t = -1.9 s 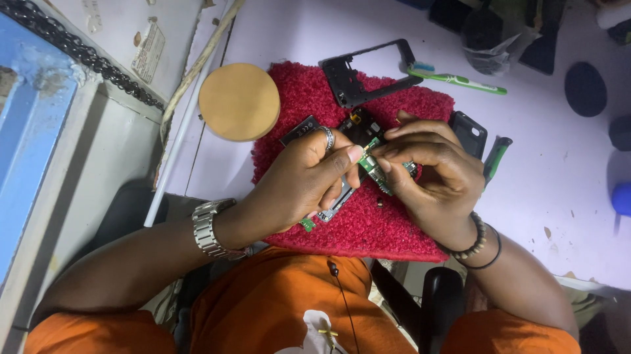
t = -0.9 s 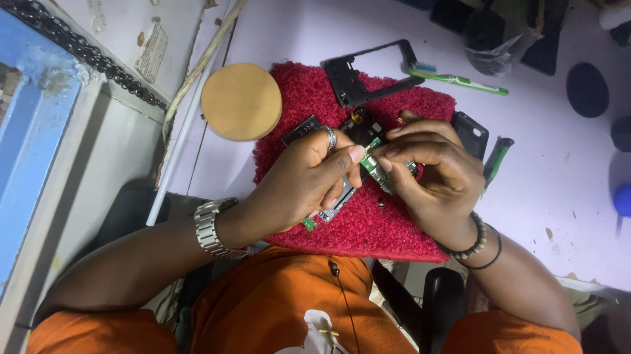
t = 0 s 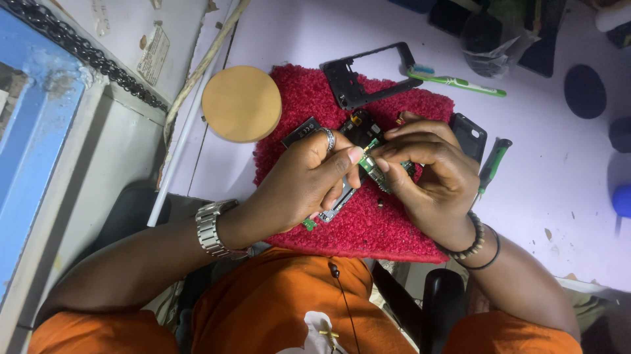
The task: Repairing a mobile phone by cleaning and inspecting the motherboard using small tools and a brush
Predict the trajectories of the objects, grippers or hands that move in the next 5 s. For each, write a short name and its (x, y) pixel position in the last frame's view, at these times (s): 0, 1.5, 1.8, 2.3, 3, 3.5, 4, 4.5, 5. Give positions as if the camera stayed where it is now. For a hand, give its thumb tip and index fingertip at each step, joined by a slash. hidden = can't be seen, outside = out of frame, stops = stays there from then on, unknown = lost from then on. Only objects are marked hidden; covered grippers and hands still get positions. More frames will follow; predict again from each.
left hand: (357, 150)/(352, 178) (357, 151)/(352, 178) (357, 151)/(353, 178) (357, 153)/(352, 177) (357, 163)/(360, 171) (356, 158)/(357, 169) (354, 157)/(357, 166) (358, 162)/(355, 171) (355, 160)/(355, 172)

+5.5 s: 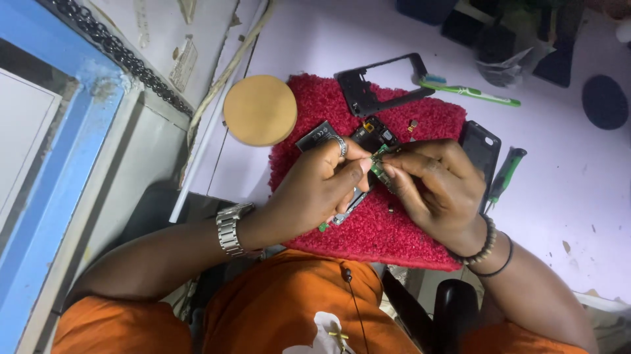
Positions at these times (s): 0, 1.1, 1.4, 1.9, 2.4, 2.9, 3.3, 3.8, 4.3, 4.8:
left hand: (366, 164)/(366, 176) (360, 165)/(368, 163) stops

